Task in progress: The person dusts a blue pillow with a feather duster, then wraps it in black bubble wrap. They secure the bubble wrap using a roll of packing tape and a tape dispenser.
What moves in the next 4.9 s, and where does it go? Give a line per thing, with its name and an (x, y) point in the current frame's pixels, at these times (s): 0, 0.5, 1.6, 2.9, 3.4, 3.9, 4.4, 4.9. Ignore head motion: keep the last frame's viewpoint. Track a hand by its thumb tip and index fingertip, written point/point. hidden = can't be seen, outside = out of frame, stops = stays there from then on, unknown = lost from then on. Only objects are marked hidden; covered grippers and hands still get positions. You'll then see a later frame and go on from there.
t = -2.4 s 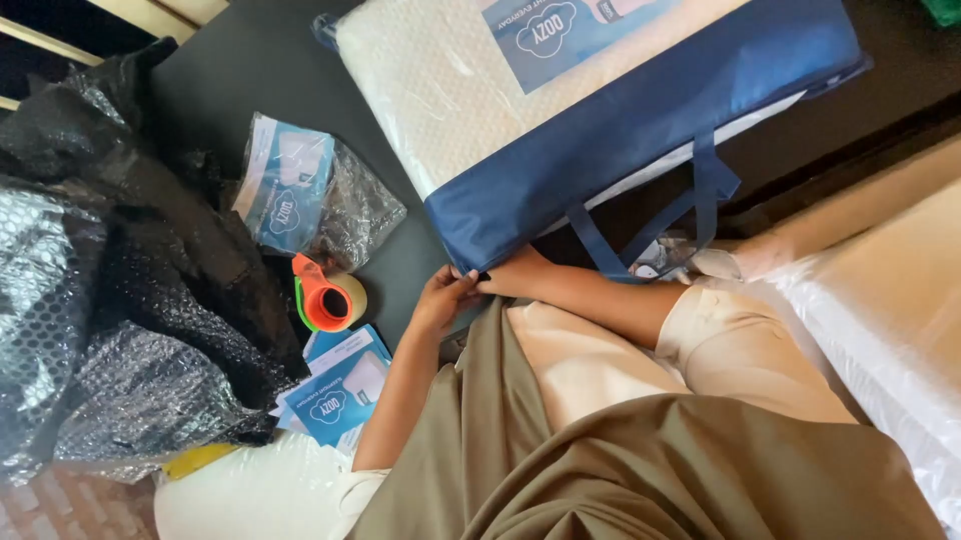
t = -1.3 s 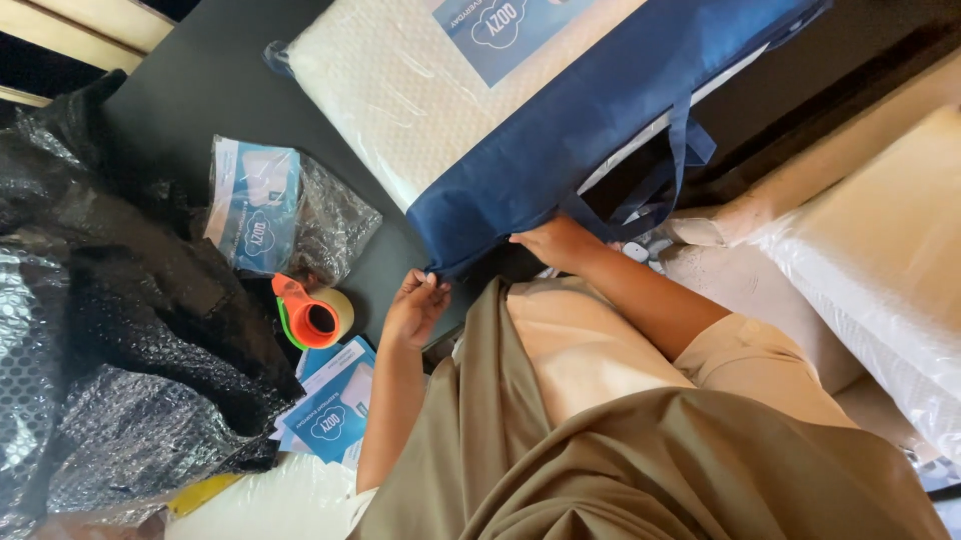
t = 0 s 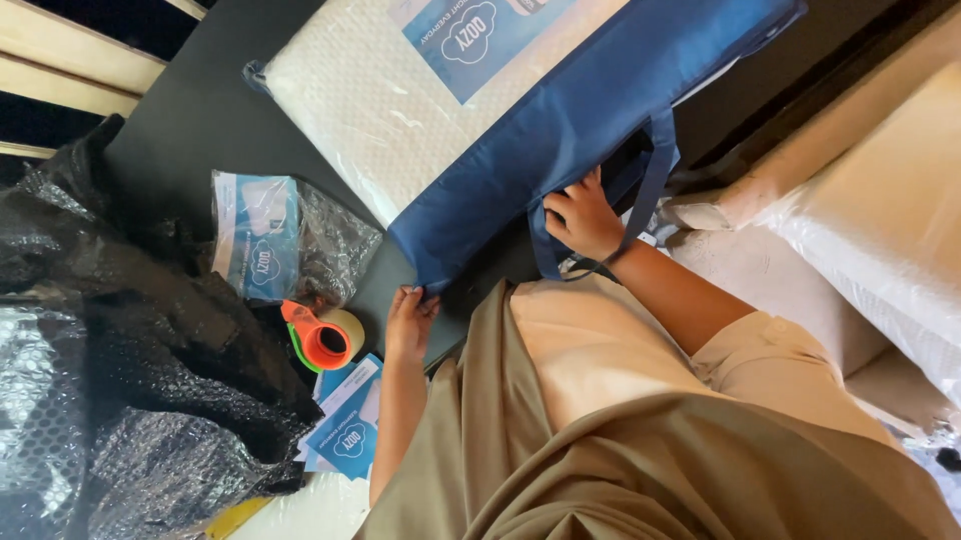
pillow in blue carry bag: (510, 98) (503, 90) (518, 84) (520, 64) stops
left hand: (419, 289)/(415, 297) (413, 288)/(413, 298) (417, 294)/(417, 301) (470, 198)/(419, 194) stops
right hand: (548, 209)/(551, 210) (629, 138)/(635, 137) (680, 99)/(691, 60) (738, 63)/(747, 55) (727, 66)/(734, 38) (705, 73)/(713, 57) (711, 71)/(732, 47) (819, 5)/(830, 2)

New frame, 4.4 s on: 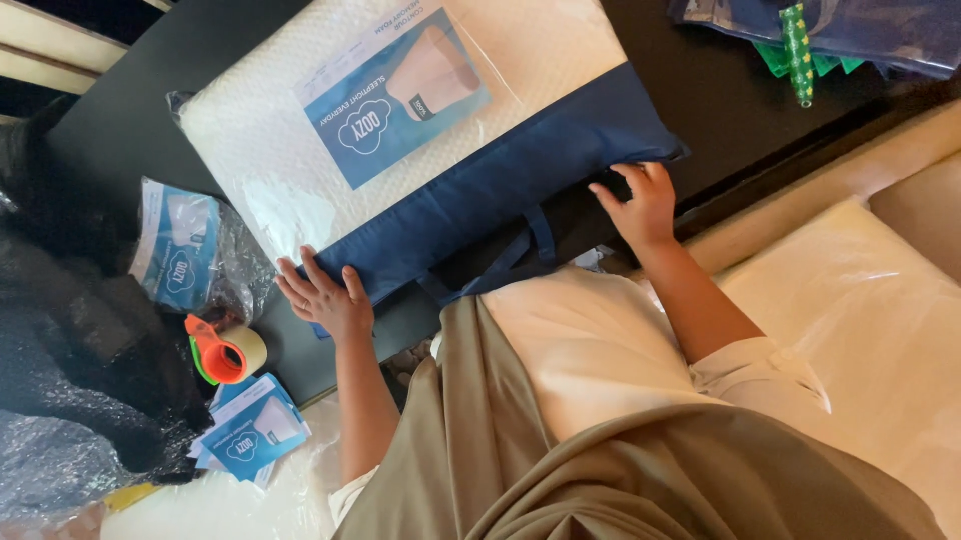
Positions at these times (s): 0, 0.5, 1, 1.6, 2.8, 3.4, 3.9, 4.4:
pillow in blue carry bag: (420, 141) (425, 141) (419, 122) (427, 57) (414, 87) stops
black bubble wrap sheet: (68, 315) (68, 315) (68, 315) (68, 315) outside outside (63, 344) outside
left hand: (347, 265)/(304, 250) (346, 268)/(303, 252) (349, 238)/(287, 226) (352, 208)/(292, 193) outside (171, 341)/(163, 347) (107, 356)/(80, 344) outside
right hand: (597, 183)/(614, 168) (702, 143)/(711, 143) (563, 109)/(580, 57) (566, 67)/(578, 16) (368, 284)/(323, 229) (379, 274)/(323, 235) (404, 267)/(346, 241) (397, 262)/(348, 237)

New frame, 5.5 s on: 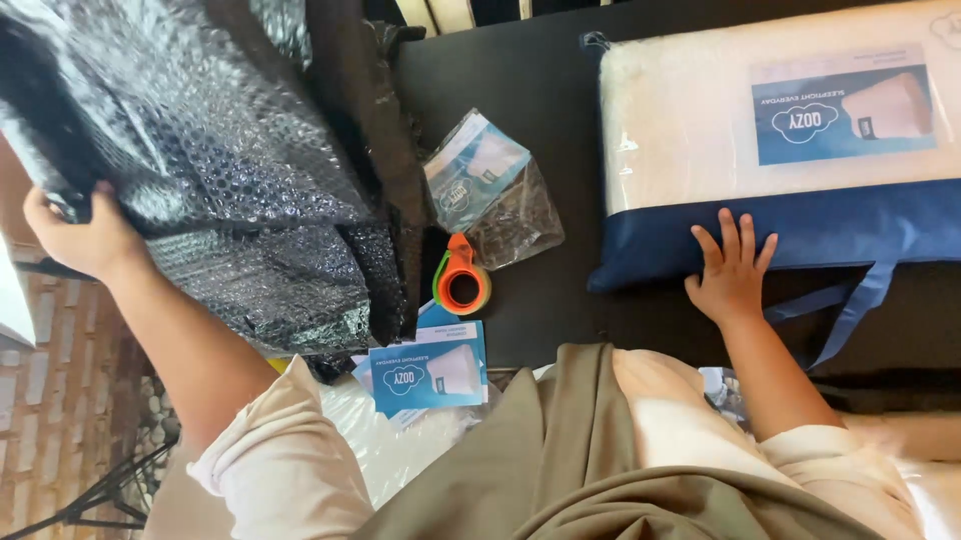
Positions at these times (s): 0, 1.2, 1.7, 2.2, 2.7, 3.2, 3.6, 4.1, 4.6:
feather duster with green handle: outside outside outside outside (952, 28) outside outside outside outside
black bubble wrap sheet: (188, 127) (204, 142) (366, 191) stops
left hand: (101, 186)/(52, 181) (240, 193)/(177, 163) (301, 192)/(248, 177) (680, 185)/(634, 161) (658, 200)/(632, 170) (663, 208)/(635, 177) (662, 208)/(636, 175) (664, 206)/(639, 173) (669, 201)/(640, 176)
right hand: (698, 276)/(696, 227) (699, 280)/(696, 229) (747, 270)/(748, 224) outside outside (933, 97)/(906, 97) (934, 76)/(900, 67) outside/(943, 52) outside

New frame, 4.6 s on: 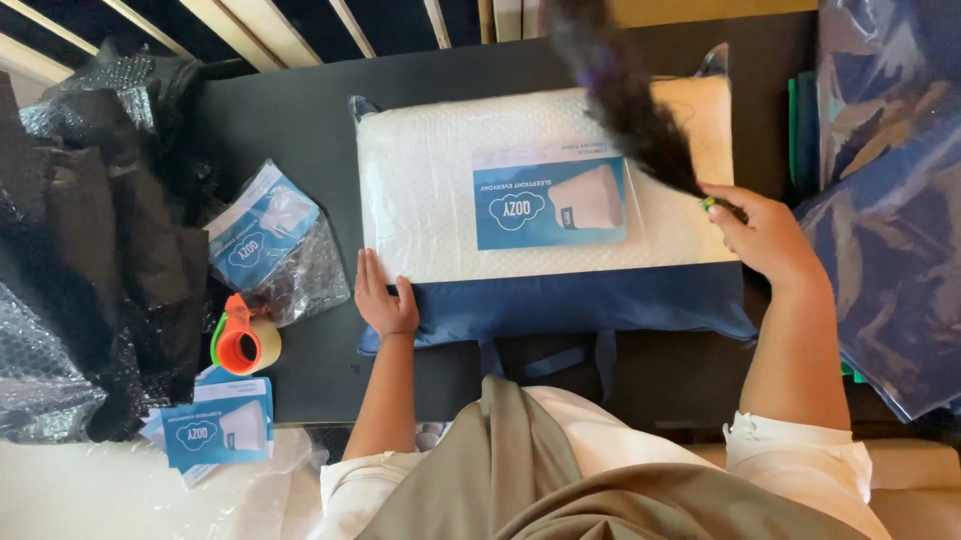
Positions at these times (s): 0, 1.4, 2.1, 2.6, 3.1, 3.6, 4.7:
pillow in blue carry bag: (551, 214) (551, 214) (551, 214) (551, 214) (545, 225) (534, 215) (525, 191)
feather duster with green handle: (634, 108) (797, 154) (663, 214) (912, 195) (880, 247) (880, 247) (868, 203)
left hand: (397, 276)/(370, 251) (393, 275)/(367, 251) (392, 273)/(367, 249) (388, 275)/(354, 253) (352, 287)/(337, 288) (274, 260)/(271, 233) (349, 299)/(329, 286)
right hand: (715, 209)/(699, 188) (818, 275)/(808, 259) (754, 308)/(737, 290) (870, 316)/(879, 301) (761, 293)/(748, 294) (787, 287)/(863, 207) (845, 315)/(915, 311)

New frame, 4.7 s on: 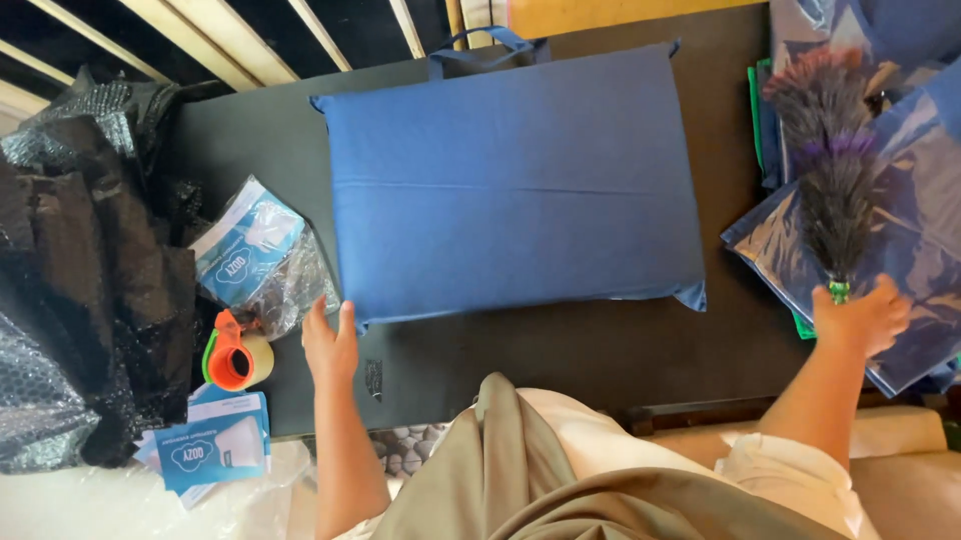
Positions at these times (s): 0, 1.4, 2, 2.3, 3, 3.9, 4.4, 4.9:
feather duster with green handle: (833, 180) (413, 147) (482, 105) (477, 275) (553, 145) (526, 262) (632, 184) (709, 173)
left hand: (344, 305)/(322, 295) (411, 284)/(368, 250) stops
right hand: (822, 288)/(886, 280) (513, 195)/(508, 179) (543, 186)/(543, 164) (603, 276)/(592, 268) (640, 236)/(641, 218) (673, 316)/(657, 298) (730, 322)/(725, 298) (760, 306)/(765, 288)

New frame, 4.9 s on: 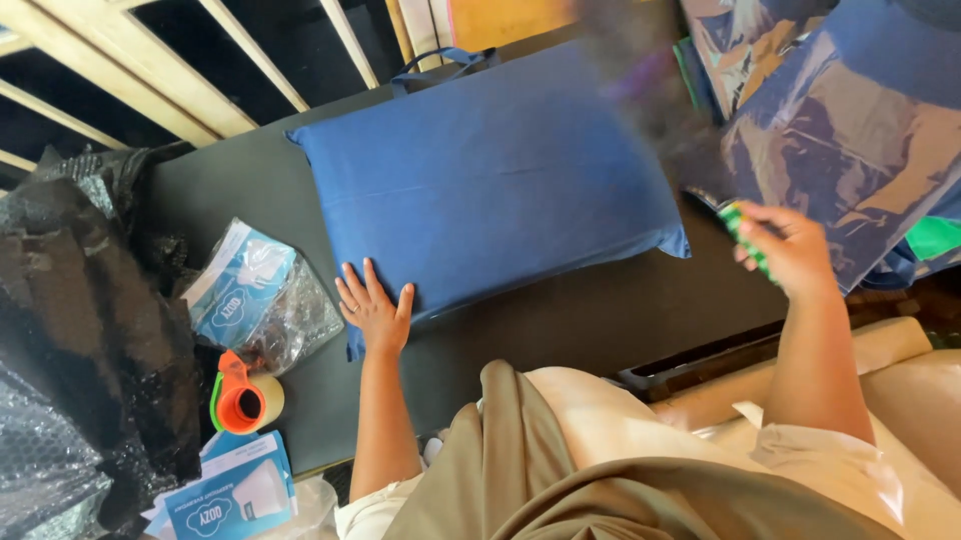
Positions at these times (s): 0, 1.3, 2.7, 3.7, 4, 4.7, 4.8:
pillow in blue carry bag: (488, 180) (521, 165) (686, 169) hidden hidden (624, 180) (624, 180)
feather duster with green handle: (668, 120) (610, 306) stops
black bubble wrap sheet: (83, 368) (83, 368) (83, 368) (174, 235) (236, 168) (506, 182) (509, 201)
left hand: (410, 285)/(366, 261) (388, 256)/(348, 270) (158, 417)/(40, 487) (74, 448)/outside (64, 377)/outside (131, 365)/(86, 353) (201, 351)/(172, 329)
right hand: (741, 226)/(740, 210) (668, 208)/(675, 202) (730, 187)/(751, 199) (235, 266)/(228, 272) (277, 261)/(247, 274) (539, 289)/(530, 262) (534, 282)/(524, 259)

